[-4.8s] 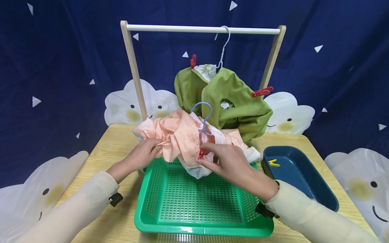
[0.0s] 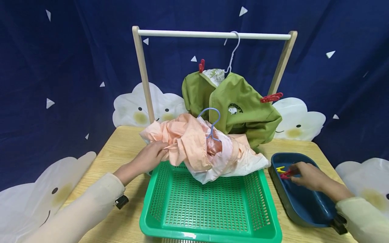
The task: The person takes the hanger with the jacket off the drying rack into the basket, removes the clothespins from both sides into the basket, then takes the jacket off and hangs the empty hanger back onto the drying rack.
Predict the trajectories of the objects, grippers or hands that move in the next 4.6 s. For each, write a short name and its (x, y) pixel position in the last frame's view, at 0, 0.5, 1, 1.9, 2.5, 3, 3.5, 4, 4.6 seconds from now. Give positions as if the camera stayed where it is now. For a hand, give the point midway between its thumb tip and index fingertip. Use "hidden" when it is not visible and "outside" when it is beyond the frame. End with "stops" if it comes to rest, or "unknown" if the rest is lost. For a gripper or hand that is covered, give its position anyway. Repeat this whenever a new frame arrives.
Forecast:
peach, white and light blue jacket: (199, 148) (198, 148) (199, 148) (199, 148) (197, 141) (198, 140) (196, 136) (197, 137) (199, 160)
blue wire hanger: (211, 135) (211, 135) (211, 135) (212, 135) (206, 118) (208, 115) (191, 105) (179, 99) (190, 107)
left hand: (170, 152) (170, 152) (170, 152) (170, 149) (167, 136) (165, 129) (150, 122) (142, 122) (150, 127)
right hand: (291, 174) (293, 178) (295, 182) (285, 166) (247, 139) (226, 129) (252, 127) (252, 135) unknown

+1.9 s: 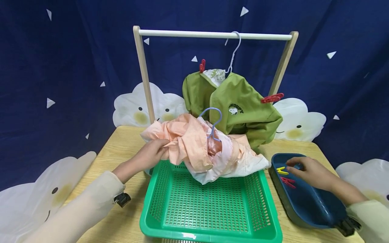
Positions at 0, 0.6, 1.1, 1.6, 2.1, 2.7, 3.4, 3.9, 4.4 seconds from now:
peach, white and light blue jacket: (199, 148) (198, 141) (198, 140) (197, 136) (198, 137) (199, 160) (200, 164) stops
blue wire hanger: (213, 135) (206, 118) (209, 115) (192, 106) (180, 99) (190, 107) (202, 119) (189, 130) (209, 122)
left hand: (170, 150) (167, 136) (165, 129) (151, 122) (142, 122) (150, 127) (159, 127) (183, 127) (152, 122)
right hand: (286, 166) (248, 139) (227, 129) (253, 127) (252, 135) unknown

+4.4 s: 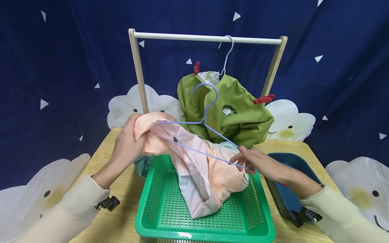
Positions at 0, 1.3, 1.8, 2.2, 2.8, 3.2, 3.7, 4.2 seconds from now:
peach, white and light blue jacket: (194, 164) (193, 164) (193, 170) (192, 172) stops
blue wire hanger: (204, 122) (240, 97) (230, 105) (219, 103) (214, 97) (211, 91) (202, 77) (188, 64)
left hand: (147, 123) (211, 187) (202, 211) (201, 204) (194, 193) (192, 187) (194, 187) (195, 189)
right hand: (235, 156) (257, 142) (252, 146) (247, 143) (241, 137) (239, 130) (231, 118) (218, 105)

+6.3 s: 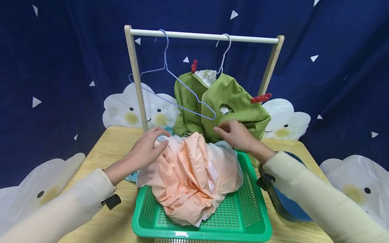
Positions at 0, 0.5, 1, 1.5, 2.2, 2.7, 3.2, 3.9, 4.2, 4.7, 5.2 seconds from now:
peach, white and light blue jacket: (189, 173) (189, 173) (190, 173) (189, 173) (189, 171) (190, 167) (190, 174) (187, 185) (186, 187) (187, 181) (187, 181)
left hand: (171, 139) (157, 133) (152, 137) (157, 146) (153, 134) (155, 118) (185, 136) (201, 180) (200, 175) (187, 144) (176, 142)
right hand: (216, 130) (222, 141) (222, 144) (220, 148) (222, 145) (220, 140) (215, 147) (204, 186) (204, 182) (212, 153) (209, 152)

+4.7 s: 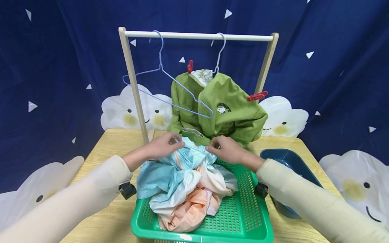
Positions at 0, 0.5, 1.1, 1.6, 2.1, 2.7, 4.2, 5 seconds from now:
peach, white and light blue jacket: (185, 181) (186, 181) (185, 180) (186, 175) (187, 169) (190, 189) (191, 189) (194, 189)
left hand: (185, 144) (174, 143) (176, 144) (171, 134) (172, 121) (195, 171) (158, 170) (183, 155)
right hand: (210, 152) (207, 152) (208, 149) (205, 137) (208, 126) (211, 177) (209, 151) (210, 174)

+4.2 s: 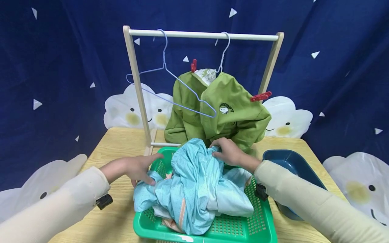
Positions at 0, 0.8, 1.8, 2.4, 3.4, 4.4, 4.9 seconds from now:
peach, white and light blue jacket: (193, 189) (196, 189) (195, 191) (194, 193) (197, 198) stops
left hand: (161, 170) (185, 154) (188, 191) (193, 186) (195, 199) unknown
right hand: (212, 151) (212, 174) (210, 191) (200, 179) (200, 198) unknown

